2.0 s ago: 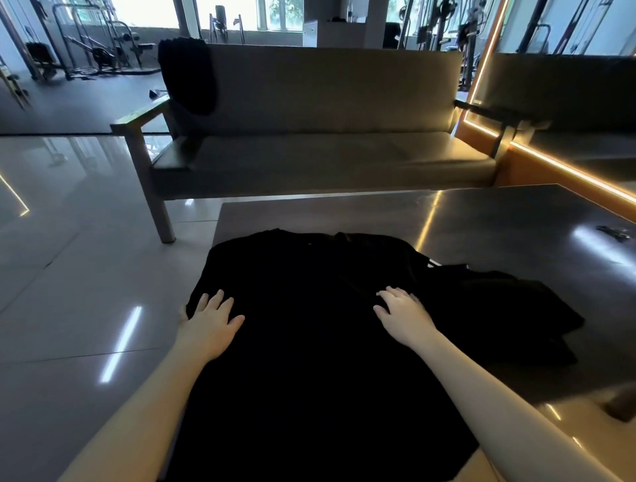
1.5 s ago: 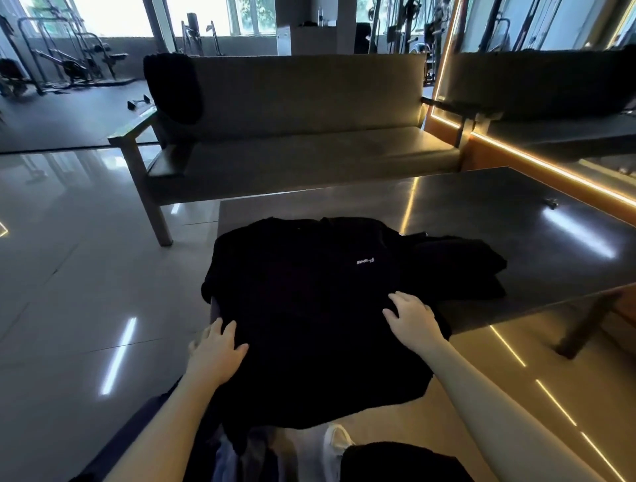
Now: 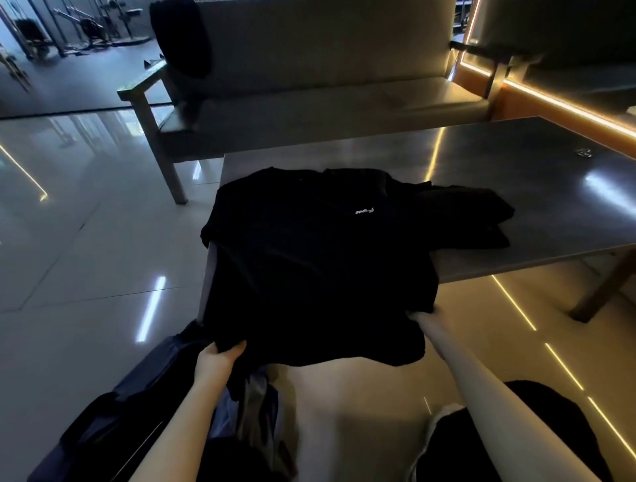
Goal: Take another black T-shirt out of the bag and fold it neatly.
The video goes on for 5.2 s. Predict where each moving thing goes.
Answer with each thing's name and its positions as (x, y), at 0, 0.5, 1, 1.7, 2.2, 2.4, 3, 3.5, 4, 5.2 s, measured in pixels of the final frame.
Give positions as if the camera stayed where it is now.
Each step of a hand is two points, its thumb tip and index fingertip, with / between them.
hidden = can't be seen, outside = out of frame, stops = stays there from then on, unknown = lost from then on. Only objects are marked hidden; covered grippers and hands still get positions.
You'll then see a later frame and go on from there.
black T-shirt with white logo and stripes: (318, 266) (315, 283) (320, 302) (318, 296) (323, 275) (322, 269) (308, 248) (310, 244) (311, 246) (314, 233)
left hand: (246, 343)/(237, 341) (245, 398)/(239, 392) (183, 418)/(187, 414) (128, 410)/(164, 352) (127, 374)/(160, 317) (152, 338)/(159, 318) (162, 238)/(168, 257) (193, 206)/(198, 220) (210, 207)/(208, 221) (218, 284)/(215, 284)
right hand: (409, 315)/(407, 305) (406, 392)/(410, 367) (453, 391)/(451, 384) (473, 343)/(463, 297) (491, 278)/(498, 269) (485, 259)/(484, 275) (432, 207)/(431, 221) (401, 177)/(403, 183) (392, 180)/(400, 188) (416, 260)/(434, 255)

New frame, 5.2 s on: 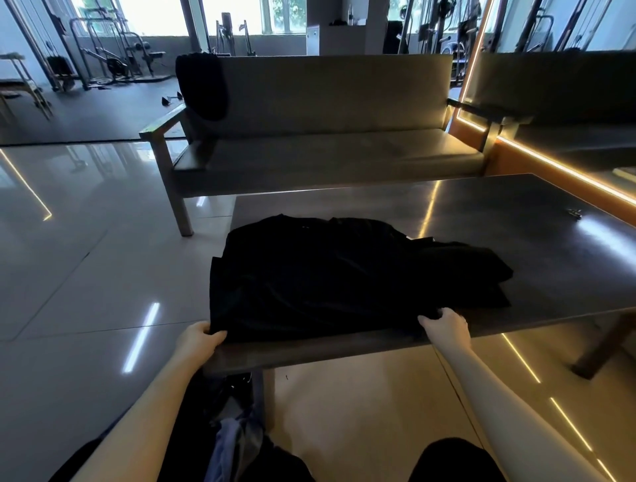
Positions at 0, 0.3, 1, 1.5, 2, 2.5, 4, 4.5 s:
black T-shirt with white logo and stripes: (320, 283) (320, 283) (316, 290) (311, 293) (311, 293) (308, 301) (315, 303) (319, 305)
left hand: (224, 333)/(222, 333) (213, 328)/(213, 327) (203, 334)/(198, 351) (249, 334)/(240, 312) (298, 310)/(291, 287) (369, 280)/(366, 266) (384, 231)/(380, 232) (368, 241)/(368, 241)
right hand: (420, 317)/(437, 312) (426, 316)/(434, 308) (436, 320)/(439, 317) (403, 318)/(402, 296) (414, 276)/(413, 273) (424, 237)/(426, 232) (375, 276)/(363, 268) (376, 278)/(366, 272)

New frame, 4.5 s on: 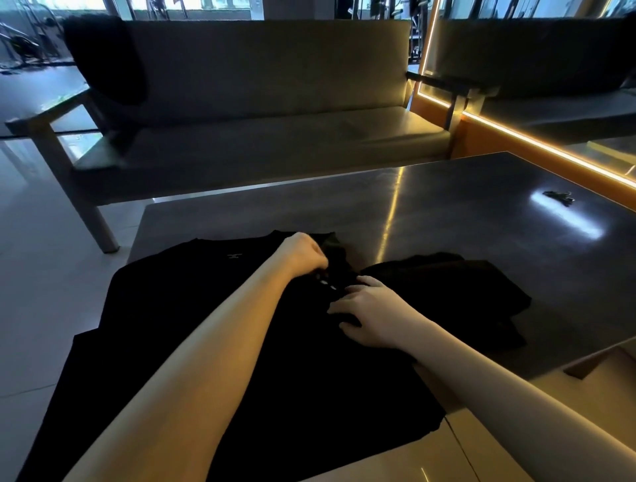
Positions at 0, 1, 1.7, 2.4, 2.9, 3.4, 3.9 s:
black T-shirt with white logo and stripes: (263, 358) (262, 355) (250, 354) (250, 354) (250, 354) (257, 342) (263, 332)
left hand: (324, 263)/(324, 263) (316, 265)/(308, 236) (320, 284)/(315, 260) (144, 348)/(138, 323) (104, 367)/(101, 341) (90, 329)/(94, 324) (125, 288)/(145, 293)
right hand: (338, 322)/(324, 310) (350, 301)/(348, 298) (351, 315)/(338, 282) (260, 361)/(260, 319) (137, 375)/(142, 336) (113, 346)/(120, 315) (116, 345)/(118, 313)

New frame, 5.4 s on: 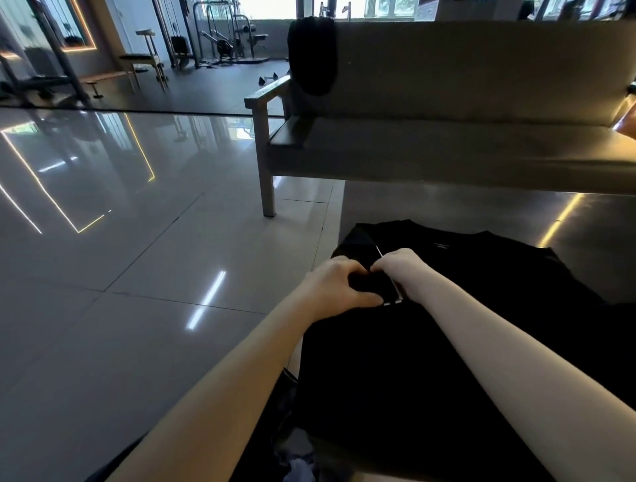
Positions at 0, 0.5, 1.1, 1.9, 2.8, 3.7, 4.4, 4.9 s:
black T-shirt with white logo and stripes: (442, 343) (449, 346) (449, 346) (449, 346) (466, 342) (497, 350) (460, 307) (441, 293)
left hand: (382, 298)/(370, 274) (350, 330)/(342, 301) (365, 385)/(353, 333) (391, 440)/(379, 377) (333, 397)/(349, 369) (312, 370)/(321, 387) (337, 237)/(330, 247) (341, 224)/(335, 229)
right hand: (372, 273)/(373, 276) (378, 279)/(374, 252) (404, 351)/(398, 318) outside/(579, 421) outside outside outside (603, 254)/(589, 247)

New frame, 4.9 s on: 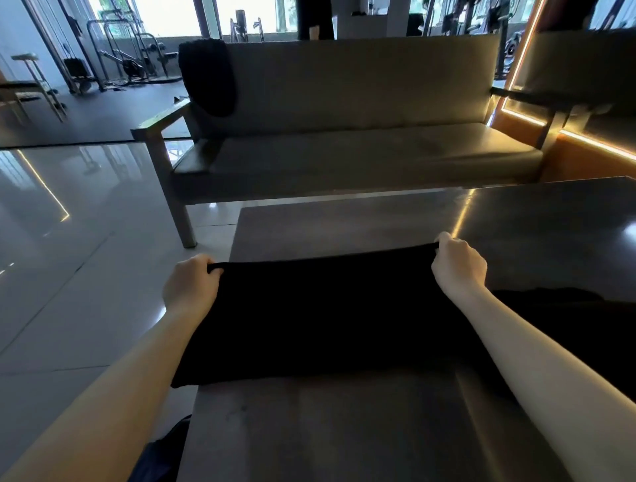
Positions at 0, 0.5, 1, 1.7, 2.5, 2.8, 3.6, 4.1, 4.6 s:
black T-shirt with white logo and stripes: (326, 316) (327, 319) (317, 317) (322, 317) (346, 322) (354, 323) (354, 323) (350, 325) (345, 328)
left hand: (215, 265)/(211, 270) (234, 266)/(227, 262) (282, 287)/(270, 267) (216, 311)/(214, 332) (268, 317)/(259, 274) (318, 321)/(303, 300) (319, 330)/(300, 301) (313, 334)/(292, 306) (302, 341)/(301, 309)
right hand: (452, 254)/(443, 248) (432, 258)/(430, 249) (367, 288)/(374, 267) (365, 316)/(374, 291) (376, 336)/(383, 306) (381, 337)/(385, 309) (422, 330)/(435, 308) (431, 329)/(465, 331) (432, 321)/(447, 322)

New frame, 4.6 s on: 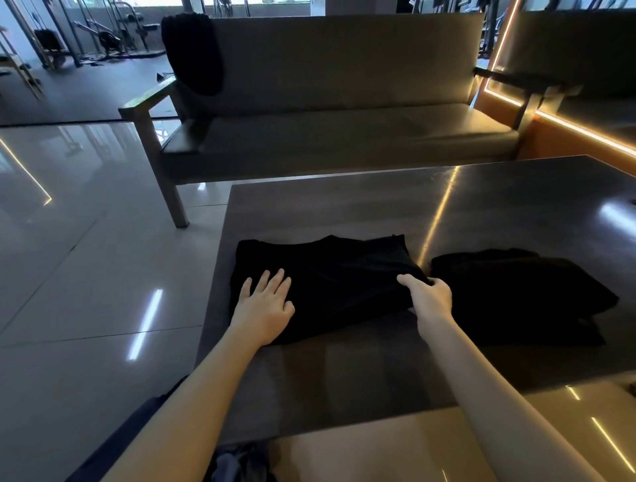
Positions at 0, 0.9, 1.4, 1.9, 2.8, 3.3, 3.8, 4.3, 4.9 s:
black T-shirt with white logo and stripes: (326, 284) (299, 292) (299, 292) (295, 297) (291, 311) (299, 311) (304, 323) (312, 314) (312, 317)
left hand: (289, 296)/(288, 270) (285, 282)/(281, 259) (282, 281)/(277, 260) (270, 306)/(257, 299) (254, 256)/(265, 278) (267, 286)/(256, 263) (282, 288)/(276, 272) (306, 293)/(300, 268) (294, 295)/(276, 275)
right hand: (397, 276)/(411, 278) (333, 264)/(333, 241) (313, 283)/(334, 254) (335, 299)/(355, 304) (321, 338)/(302, 305) (337, 348)/(312, 328) (314, 355)/(308, 340) (329, 296)/(334, 268) (335, 298)/(375, 283)

